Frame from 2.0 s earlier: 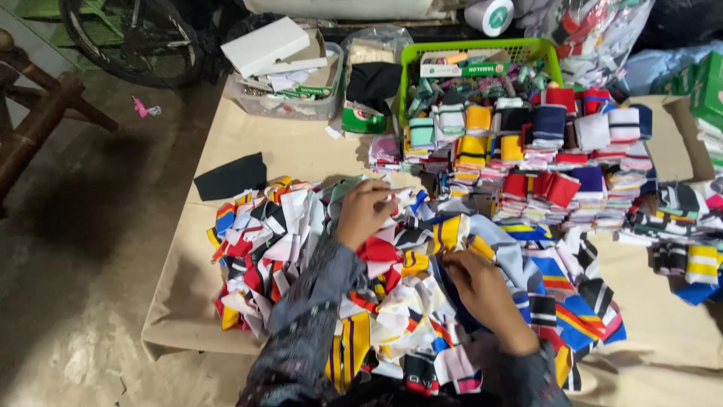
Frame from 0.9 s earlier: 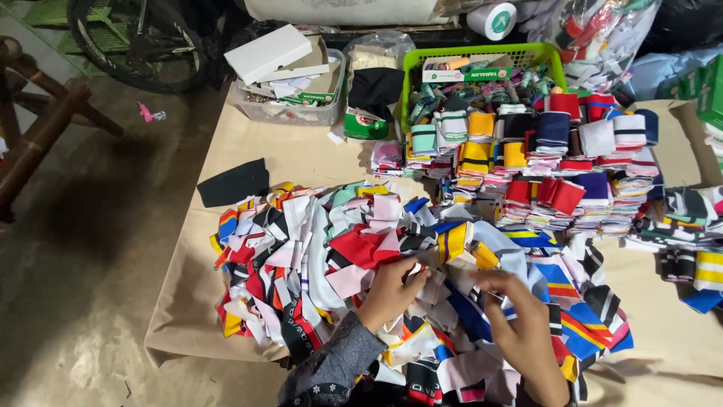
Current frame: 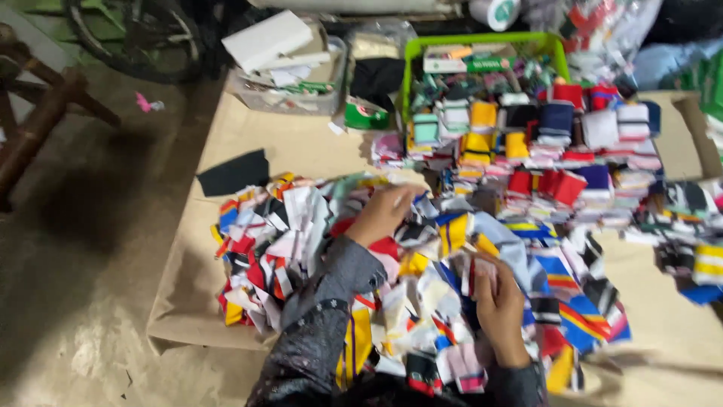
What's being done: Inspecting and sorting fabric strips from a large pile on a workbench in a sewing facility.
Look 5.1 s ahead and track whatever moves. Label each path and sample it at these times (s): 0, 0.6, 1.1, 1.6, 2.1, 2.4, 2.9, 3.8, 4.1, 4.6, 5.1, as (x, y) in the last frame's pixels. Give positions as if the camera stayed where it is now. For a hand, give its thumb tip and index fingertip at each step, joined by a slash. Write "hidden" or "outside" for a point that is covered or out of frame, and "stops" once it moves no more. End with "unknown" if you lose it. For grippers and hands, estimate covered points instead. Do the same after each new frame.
white fabric strip with red and black stripe: (472, 275) (453, 289) (426, 291) (451, 286) (471, 295) (426, 287) (437, 277) (433, 270) (435, 272) (412, 267) (429, 291)
left hand: (415, 200)/(424, 192) (448, 271)/(455, 242) (434, 270)/(437, 275) (406, 276)/(413, 273) (418, 272)/(419, 265) (436, 267)/(429, 260) (423, 276)/(418, 252) (404, 238)/(408, 241) (413, 250)/(412, 247) (347, 215)/(349, 224) (335, 260)/(339, 264)
right hand: (483, 273)/(481, 266) (469, 255)/(468, 215) (512, 284)/(516, 261) (525, 285)/(523, 288) (522, 286)/(511, 261) (428, 278)/(426, 280) (444, 260)/(439, 278) (437, 272)/(435, 263) (439, 269)/(439, 261) (465, 306)/(453, 296) (509, 315)/(503, 304)

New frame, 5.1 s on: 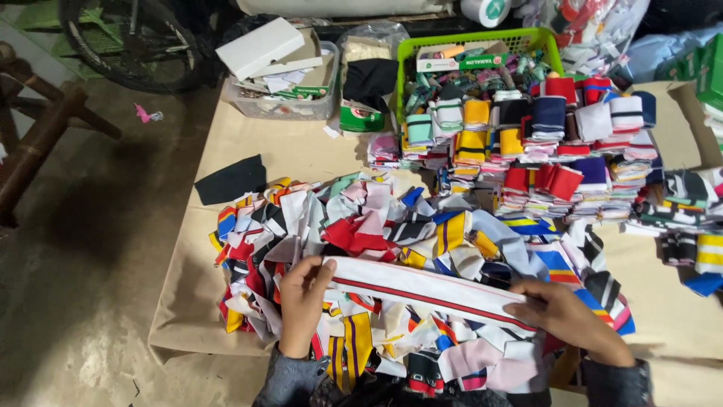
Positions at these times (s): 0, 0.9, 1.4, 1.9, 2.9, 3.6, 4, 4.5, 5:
white fabric strip with red and black stripe: (427, 292) (439, 267) (452, 273) (448, 272) (422, 275) (436, 272) (435, 274) (446, 278) (428, 265)
left hand: (331, 265)/(337, 268) (326, 248)/(328, 242) (338, 259)/(337, 250) (409, 277)/(409, 270) (415, 272)/(417, 262) (416, 271)/(413, 263) (418, 268)/(416, 258) (450, 299)/(454, 290) (388, 250)/(391, 244)
right hand: (509, 311)/(502, 301) (552, 278)/(550, 277) (572, 282)/(569, 280) (490, 282)/(489, 279) (439, 287)/(432, 279) (541, 325)/(542, 317) unknown

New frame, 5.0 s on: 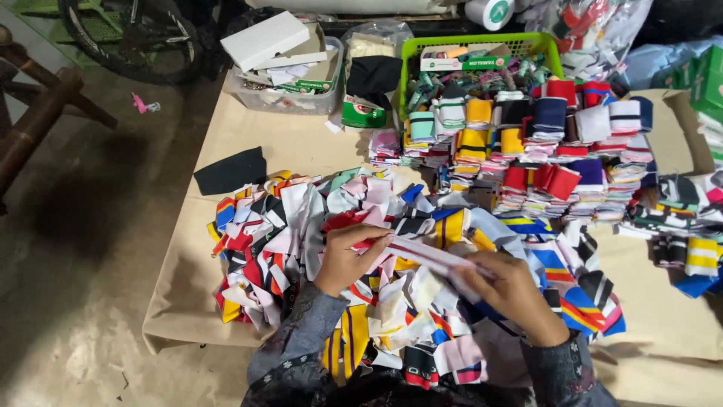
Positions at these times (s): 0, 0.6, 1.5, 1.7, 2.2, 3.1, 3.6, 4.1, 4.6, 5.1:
white fabric strip with red and black stripe: (429, 257) (433, 251) (435, 254) (433, 253) (431, 252) (486, 264) (441, 251) (439, 254) (442, 258) (438, 252)
left hand: (390, 240)/(394, 233) (387, 241)/(389, 237) (390, 241)/(391, 240) (388, 239)/(389, 237) (384, 232)/(386, 230) (439, 253)/(439, 249) (436, 249)/(433, 243) (437, 252)/(437, 246) (427, 256)/(429, 246) (426, 257)/(431, 244)
right hand: (458, 269)/(456, 262) (479, 260)/(475, 251) (482, 260)/(480, 249) (479, 264)/(479, 255) (477, 274)/(479, 267) (533, 262)/(534, 260) (446, 251)/(449, 240) (449, 261)/(447, 241) (445, 263)/(449, 256) (452, 256)/(448, 250)

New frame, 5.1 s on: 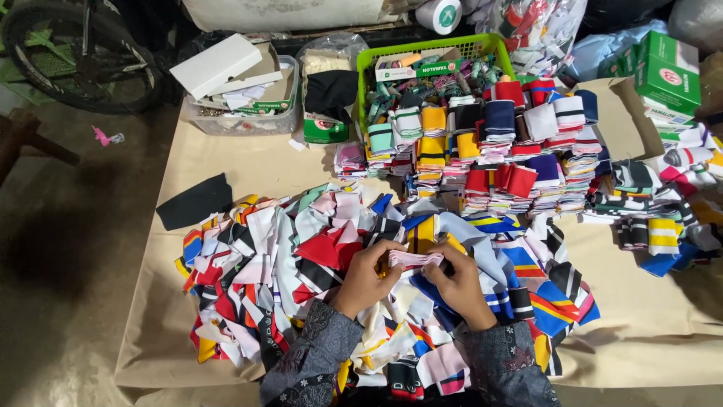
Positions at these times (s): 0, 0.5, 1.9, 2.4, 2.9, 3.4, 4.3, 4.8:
white fabric strip with red and black stripe: (415, 260) (434, 263) (431, 252) (431, 256) (430, 254) (435, 248) stops
left hand: (403, 267)/(406, 253) (436, 269)/(429, 249) (425, 252)/(429, 238) (416, 248)/(427, 245) (415, 242)/(427, 236) (427, 247)/(434, 231) (429, 242)/(428, 237) (428, 243)/(428, 240)
right hand: (430, 262)/(424, 256) (438, 252)/(438, 248) (437, 251)/(431, 249) (444, 251)/(431, 245) (446, 249)/(429, 250) (434, 252)/(429, 243) (440, 246)/(431, 239) (441, 244)/(432, 240)

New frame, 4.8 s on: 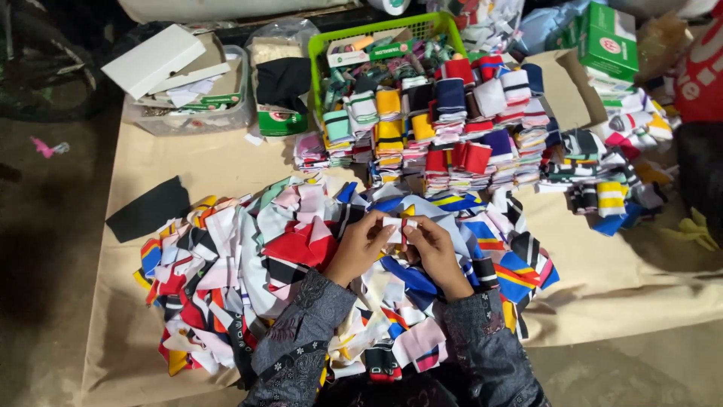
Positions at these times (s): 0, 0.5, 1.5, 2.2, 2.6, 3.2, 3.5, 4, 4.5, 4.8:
white fabric strip with red and black stripe: (398, 230) (383, 224) (300, 144) stops
left hand: (393, 228)/(393, 224) (370, 218)/(372, 215) (306, 141)/(300, 135) (329, 165)/(321, 144) (310, 169)/(302, 147) (332, 256)/(324, 233) (333, 179)/(327, 142) (340, 144)/(335, 113) (352, 216)/(340, 180) (352, 250)/(350, 240)
right hand: (406, 227)/(398, 225) (406, 228)/(398, 224) (410, 227)/(401, 223) (410, 228)/(402, 223) (408, 227)/(400, 223) (401, 226)/(393, 224) (405, 224)/(397, 219) (406, 226)/(398, 220) (403, 228)/(396, 222) (391, 235)/(390, 212)

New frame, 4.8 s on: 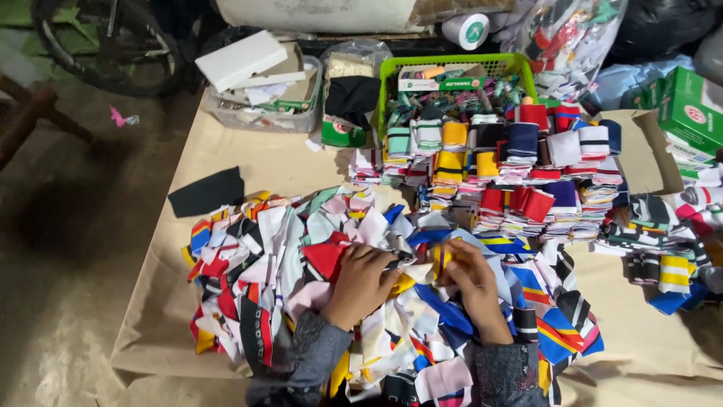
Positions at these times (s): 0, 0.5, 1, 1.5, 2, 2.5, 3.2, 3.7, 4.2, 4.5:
yellow fabric strip with dark stripe: hidden hidden (374, 203) (369, 213) (427, 241) (448, 307) (451, 284) (444, 299) (423, 304) (423, 290)
left hand: (399, 273)/(398, 263) (380, 224)/(372, 209) (354, 197)/(357, 194) (350, 198)/(354, 189) (367, 201)/(368, 199) (369, 202)/(370, 204) (369, 205)/(371, 206) (418, 263)/(417, 242) (430, 304)/(435, 289) (449, 334)/(449, 317)
right hand: (442, 267)/(444, 243) (429, 270)/(428, 268) (430, 278)/(437, 252) (368, 231)/(372, 212) (440, 257)/(438, 247) (454, 312)/(445, 319) (454, 305)/(471, 274) (461, 308)/(462, 287) (430, 318)/(421, 311) (392, 347)/(397, 328)

